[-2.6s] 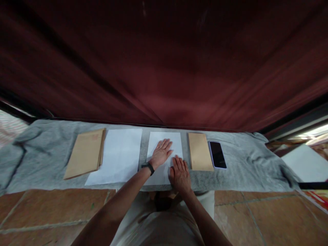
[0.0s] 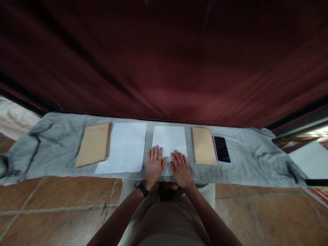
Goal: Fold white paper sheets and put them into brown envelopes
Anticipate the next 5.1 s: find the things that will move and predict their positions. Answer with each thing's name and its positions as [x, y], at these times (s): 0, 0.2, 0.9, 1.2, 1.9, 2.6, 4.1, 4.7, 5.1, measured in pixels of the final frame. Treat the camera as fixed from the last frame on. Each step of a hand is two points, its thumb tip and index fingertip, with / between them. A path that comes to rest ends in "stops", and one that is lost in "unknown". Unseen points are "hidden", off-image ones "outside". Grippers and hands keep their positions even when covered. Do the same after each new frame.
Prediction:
left hand: [166, 159]/[163, 148] [169, 166]/[171, 157] [168, 177]/[173, 166] [165, 174]/[172, 166] [150, 173]/[158, 167] [151, 162]/[151, 163] [153, 139]/[151, 140] [153, 138]/[151, 138] [153, 138]/[151, 138]
right hand: [171, 164]/[171, 154] [173, 164]/[171, 155] [176, 177]/[174, 165] [178, 177]/[175, 166] [185, 174]/[177, 170] [187, 165]/[185, 164] [182, 141]/[184, 143] [181, 141]/[184, 136] [168, 146]/[169, 138]

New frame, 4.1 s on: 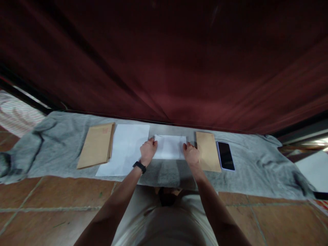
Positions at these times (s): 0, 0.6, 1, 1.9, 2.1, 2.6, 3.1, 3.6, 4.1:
left hand: [156, 142]/[154, 143] [156, 141]/[154, 141] [156, 141]/[154, 141] [169, 155]/[170, 147] [170, 155]/[170, 146] [171, 155]/[172, 147] [168, 153]/[169, 145] [165, 148]/[162, 139] [163, 141]/[164, 135]
right hand: [186, 145]/[188, 147] [184, 145]/[187, 140] [171, 150]/[172, 142] [174, 152]/[174, 143] [179, 157]/[181, 147] [181, 180]/[175, 175] [172, 151]/[172, 144] stops

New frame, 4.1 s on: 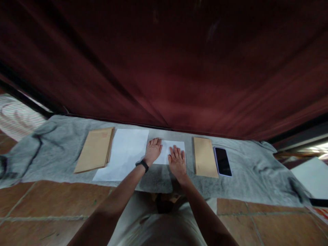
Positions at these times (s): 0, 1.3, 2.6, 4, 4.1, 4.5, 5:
white paper sheet: [169, 152] [167, 159] [167, 161] [167, 162] [167, 161] [167, 159] [168, 157]
left hand: [161, 146]/[162, 140] [160, 166]/[157, 166] [170, 172]/[173, 163] [154, 171]/[153, 175] [155, 167]/[154, 171] [156, 160]/[155, 161] [157, 155]/[155, 155]
right hand: [170, 156]/[171, 148] [181, 171]/[176, 162] [173, 182]/[171, 171] [179, 173]/[177, 175] [180, 170]/[177, 172] [179, 165]/[178, 167] [179, 160]/[180, 164]

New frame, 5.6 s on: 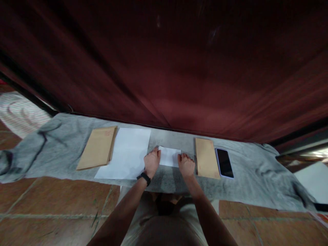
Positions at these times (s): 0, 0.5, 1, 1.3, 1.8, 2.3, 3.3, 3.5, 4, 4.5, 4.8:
left hand: [159, 152]/[157, 151] [160, 152]/[158, 151] [160, 152]/[157, 151] [159, 153]/[158, 151] [167, 163]/[168, 153] [166, 162]/[166, 152] [167, 159]/[164, 150] [171, 164]/[170, 154] [174, 167]/[172, 157] stops
right hand: [180, 156]/[182, 159] [174, 160]/[174, 155] [171, 163]/[172, 154] [171, 163]/[172, 154] [172, 160]/[172, 152] [170, 160]/[171, 152] [178, 160]/[180, 152] [177, 161]/[180, 152] [181, 159]/[181, 156] [180, 160]/[180, 160] [179, 160]/[176, 162]

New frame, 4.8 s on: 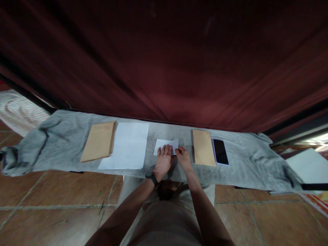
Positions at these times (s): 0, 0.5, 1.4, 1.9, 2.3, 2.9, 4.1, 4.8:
white paper sheet: [167, 147] [167, 141] [169, 154] [169, 154] [171, 155] [170, 156] [172, 160] [169, 160]
left hand: [171, 156]/[172, 147] [161, 141]/[163, 140] [159, 159]/[158, 152] [170, 157]/[169, 148] [166, 158]/[162, 148] [159, 154]/[159, 147] [161, 161]/[163, 152] [101, 152]/[83, 149]
right hand: [176, 150]/[174, 152] [179, 147]/[179, 144] [168, 156]/[168, 149] [171, 159]/[168, 150] [176, 159]/[179, 150] unknown

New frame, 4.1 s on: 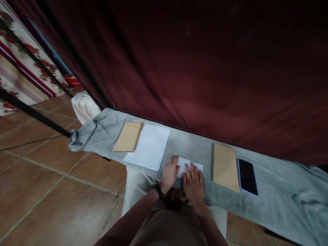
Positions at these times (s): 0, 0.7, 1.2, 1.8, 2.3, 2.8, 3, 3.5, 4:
brown envelope: [128, 137] [128, 137] [126, 136] [159, 139] [169, 147] [170, 149] [168, 150] [162, 150] hidden
left hand: [177, 167]/[180, 159] [128, 146]/[117, 140] [116, 143]/[114, 142] [160, 154]/[157, 154] [164, 152]/[162, 149] [162, 148]/[161, 143] [155, 145]/[158, 141] [150, 144]/[159, 136] unknown
right hand: [185, 176]/[185, 166] [184, 178]/[182, 167] [184, 178]/[183, 167] [183, 164]/[183, 158] [184, 157]/[181, 156] [183, 161]/[182, 160] [183, 160]/[181, 159] [171, 169]/[172, 163] [190, 158]/[185, 157]

